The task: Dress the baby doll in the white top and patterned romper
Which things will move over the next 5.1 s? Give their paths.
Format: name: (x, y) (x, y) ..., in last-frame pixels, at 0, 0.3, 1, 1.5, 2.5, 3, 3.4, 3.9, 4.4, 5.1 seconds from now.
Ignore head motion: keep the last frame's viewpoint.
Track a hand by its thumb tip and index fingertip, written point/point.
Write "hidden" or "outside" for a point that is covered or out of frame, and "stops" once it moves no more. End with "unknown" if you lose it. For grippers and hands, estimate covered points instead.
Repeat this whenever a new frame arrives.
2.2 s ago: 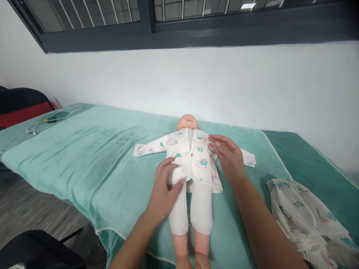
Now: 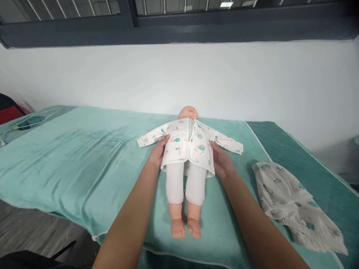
baby doll: (188, 156) (189, 156) (194, 161) stops
left hand: (172, 136)/(175, 136) (173, 137)/(177, 136) (146, 138)/(154, 131) (143, 136)/(150, 132) (171, 161)/(173, 157) (168, 153)/(166, 159) (156, 151)/(153, 165) (156, 152)/(154, 156) (157, 157)/(160, 153) (164, 199)/(166, 196)

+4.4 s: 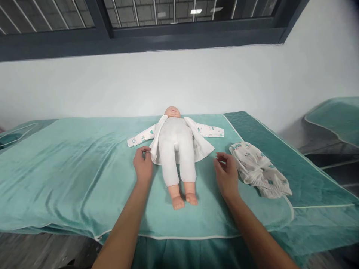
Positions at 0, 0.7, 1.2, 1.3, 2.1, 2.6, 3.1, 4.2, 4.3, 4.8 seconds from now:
patterned romper pants: (259, 170) (254, 167) (216, 146) (220, 155) (182, 178) (173, 158) (181, 167) (152, 147) (154, 146) (176, 195)
left hand: (147, 154)/(150, 150) (156, 185)/(158, 183) (209, 191)/(202, 174) (200, 185)/(198, 177) (169, 178)/(179, 147) (151, 142)/(149, 138) (141, 133)/(145, 127) unknown
right hand: (218, 159)/(219, 155) (240, 170)/(241, 173) unknown

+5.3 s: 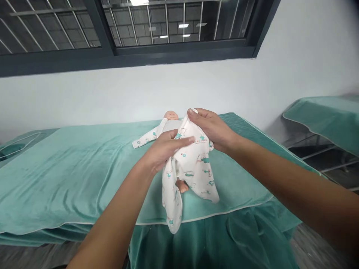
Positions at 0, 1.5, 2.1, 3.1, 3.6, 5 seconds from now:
patterned romper pants: (188, 163) (186, 164) (191, 162) (190, 194) (190, 183) (177, 177)
left hand: (196, 133)/(194, 136) (191, 142)/(195, 141) (193, 146)/(195, 145) (199, 176)/(201, 174) (193, 167)/(194, 162) (176, 155)/(173, 156)
right hand: (188, 108)/(189, 124) (191, 123)/(186, 127) (199, 131)/(192, 130) (202, 174)/(199, 179) (202, 160)/(204, 160) (178, 153)/(179, 153)

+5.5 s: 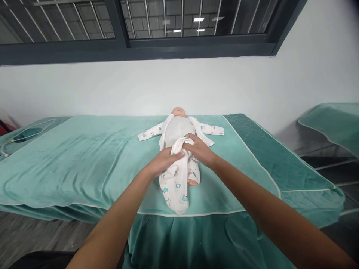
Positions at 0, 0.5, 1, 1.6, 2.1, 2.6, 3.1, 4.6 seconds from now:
patterned romper pants: (179, 170) (179, 167) (183, 168) (176, 167) (190, 182) (185, 191) (182, 184) (181, 168)
left hand: (184, 151)/(184, 154) (177, 142)/(176, 143) (178, 147)/(180, 148) (174, 147)/(174, 147) (183, 172)/(181, 165) (173, 192)/(173, 189) (168, 175)/(169, 175) (162, 152)/(159, 149)
right hand: (181, 146)/(183, 144) (175, 149)/(177, 156) (175, 152)/(174, 150) (175, 154)/(174, 152) (183, 163)/(181, 165) (181, 175)/(181, 170) (177, 170)/(179, 169) (177, 154)/(177, 155)

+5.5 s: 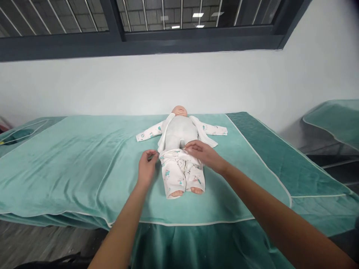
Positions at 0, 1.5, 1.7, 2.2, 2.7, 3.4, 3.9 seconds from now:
patterned romper pants: (182, 171) (181, 176) (181, 176) (183, 180) (183, 185) (182, 171) (181, 170)
left hand: (158, 154)/(156, 153) (142, 136)/(139, 138) (141, 138)/(139, 138) (166, 151)/(165, 151) (163, 161)/(161, 160) (163, 144)/(159, 144) (165, 141)/(162, 142)
right hand: (187, 151)/(186, 150) (224, 131)/(227, 131) (219, 131)/(220, 131) (195, 153)/(198, 155) (199, 164)/(197, 161) (198, 139)/(203, 141) (197, 138)/(204, 146)

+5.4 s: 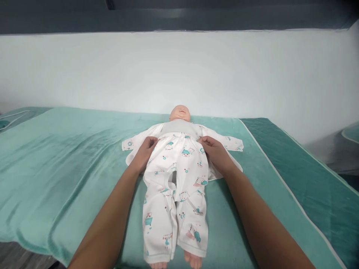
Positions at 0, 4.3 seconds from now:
right hand: (198, 142)/(199, 145) (187, 164)/(191, 144)

